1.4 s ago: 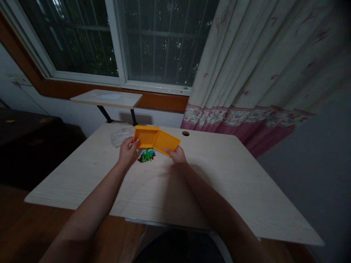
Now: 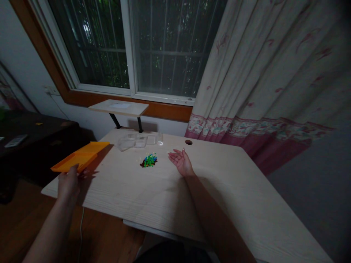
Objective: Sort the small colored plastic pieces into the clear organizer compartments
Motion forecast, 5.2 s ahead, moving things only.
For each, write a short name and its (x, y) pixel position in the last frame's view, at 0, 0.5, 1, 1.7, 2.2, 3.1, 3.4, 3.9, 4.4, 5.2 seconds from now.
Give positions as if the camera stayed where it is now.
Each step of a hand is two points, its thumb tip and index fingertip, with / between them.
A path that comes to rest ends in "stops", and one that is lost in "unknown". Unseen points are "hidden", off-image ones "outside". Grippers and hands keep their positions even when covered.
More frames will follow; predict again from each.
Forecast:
orange hinged plastic case: (83, 156) (101, 149) (106, 151) stops
left hand: (80, 165)/(80, 164) (107, 153)/(108, 150) (121, 162)/(123, 159) (159, 156)/(159, 156) (154, 154)/(154, 154) (177, 194)/(177, 176) unknown
right hand: (183, 148)/(175, 151) (183, 149)/(175, 151) (182, 149)/(174, 151) (200, 152)/(193, 155) (221, 158)/(214, 160) (199, 194)/(205, 179) unknown

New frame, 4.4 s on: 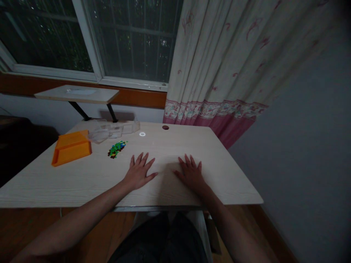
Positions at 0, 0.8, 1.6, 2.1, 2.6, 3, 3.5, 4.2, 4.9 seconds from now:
orange hinged plastic case: (72, 147) (72, 147) (72, 147) (72, 145) (61, 145) (87, 122) (156, 134) (185, 135) (181, 139)
left hand: (156, 174)/(155, 160) (156, 174)/(154, 160) (121, 152)/(120, 148) (93, 149)/(86, 150) (85, 145)/(76, 147) (107, 132)/(103, 135) (166, 147)/(164, 146) (143, 143)/(142, 136) (104, 136)/(102, 129)

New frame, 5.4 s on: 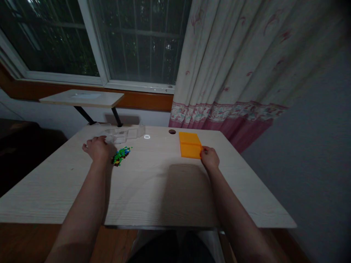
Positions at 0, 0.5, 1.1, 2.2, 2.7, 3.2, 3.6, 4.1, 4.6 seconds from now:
orange hinged plastic case: (190, 145) (192, 145) (193, 144) (201, 145) stops
clear hinged plastic box: (100, 137) (155, 138) (172, 144) (174, 146) stops
clear hinged plastic box: (135, 132) (135, 132) (135, 132) (135, 132) (135, 132) (139, 132) (148, 136) (155, 139) (161, 143)
left hand: (106, 143)/(106, 138) (154, 146)/(160, 142) (173, 156)/(179, 154) (175, 156)/(180, 153) (166, 145)/(166, 135) (149, 142)/(146, 134) (158, 145)/(156, 135) (158, 145)/(156, 136) (168, 148)/(168, 144)
right hand: (204, 151)/(203, 147) (205, 151)/(203, 147) (204, 150)/(203, 146) (184, 157)/(180, 153) stops

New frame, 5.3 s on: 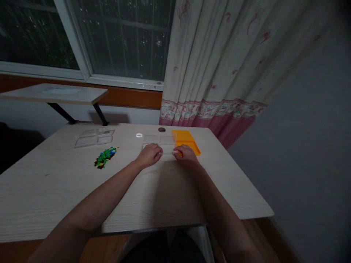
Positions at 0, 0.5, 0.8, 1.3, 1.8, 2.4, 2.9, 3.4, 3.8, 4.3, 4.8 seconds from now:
orange hinged plastic case: (186, 142) (186, 142) (186, 142) (186, 142) (186, 142) (186, 142) (186, 142) (186, 142) (186, 142) (186, 142) (198, 142)
clear hinged plastic box: (167, 144) (169, 144) (168, 144) (168, 144) (168, 144) (168, 144) (168, 144) (168, 144) (168, 144) (170, 145) (181, 145)
clear hinged plastic box: (151, 142) (152, 143) (151, 143) (152, 144) (152, 144) (152, 144) (152, 144) (152, 144) (152, 144) (154, 144) (166, 145)
clear hinged plastic box: (87, 137) (87, 137) (87, 137) (87, 137) (86, 137) (129, 141) (134, 143) (135, 143) (135, 143) (136, 143) (149, 143)
clear hinged plastic box: (105, 136) (105, 136) (105, 136) (105, 136) (105, 136) (105, 136) (105, 136) (106, 135) (117, 136) (121, 142) (134, 141)
left hand: (161, 154)/(162, 154) (162, 155)/(163, 154) (162, 155)/(163, 153) (114, 135)/(117, 131) (92, 146)/(92, 141) (129, 150)/(133, 149) (137, 152)/(141, 150) (109, 145)/(108, 144) (110, 144)/(116, 142) (117, 147)/(123, 147) (131, 147)/(137, 146)
right hand: (174, 153)/(174, 151) (174, 152)/(174, 151) (174, 152)/(174, 152) (175, 152)/(174, 152) (175, 151)/(174, 151) (175, 151)/(174, 151) (175, 151)/(175, 151) (175, 151)/(175, 151) (175, 151)/(175, 151) (176, 150)/(176, 150) (187, 148)/(187, 147)

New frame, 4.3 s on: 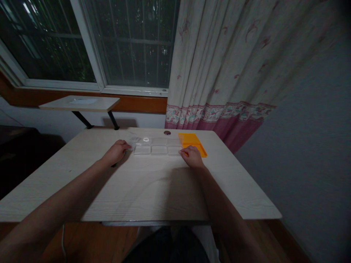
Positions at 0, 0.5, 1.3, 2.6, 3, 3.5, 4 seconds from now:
orange hinged plastic case: (192, 144) (200, 143) stops
clear hinged plastic box: (174, 147) (186, 148) (186, 147) (184, 147) stops
clear hinged plastic box: (160, 146) (171, 147) (170, 147) (168, 144) stops
clear hinged plastic box: (144, 145) (155, 145) stops
clear hinged plastic box: (131, 144) (142, 143) stops
left hand: (127, 148)/(132, 148) (139, 148)/(144, 148) (137, 153)/(143, 152) (150, 158)/(152, 151) stops
right hand: (181, 152)/(181, 152) (191, 150)/(192, 150) (194, 152)/(191, 150) (195, 155)/(194, 154) (195, 155)/(193, 151) (195, 153)/(193, 151) (196, 152)/(194, 150)

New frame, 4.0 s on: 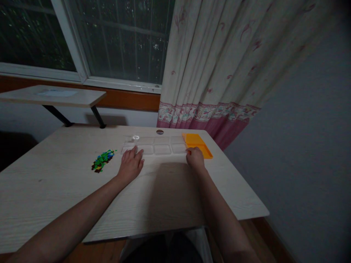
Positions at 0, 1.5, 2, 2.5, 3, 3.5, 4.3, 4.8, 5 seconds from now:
right hand: (190, 152)/(187, 150) (187, 153)/(184, 150) (187, 154)/(184, 151) (187, 154)/(184, 151) (187, 154)/(184, 150) (186, 155)/(184, 150) (182, 154)/(180, 150) (182, 155)/(180, 149) (187, 155)/(185, 147)

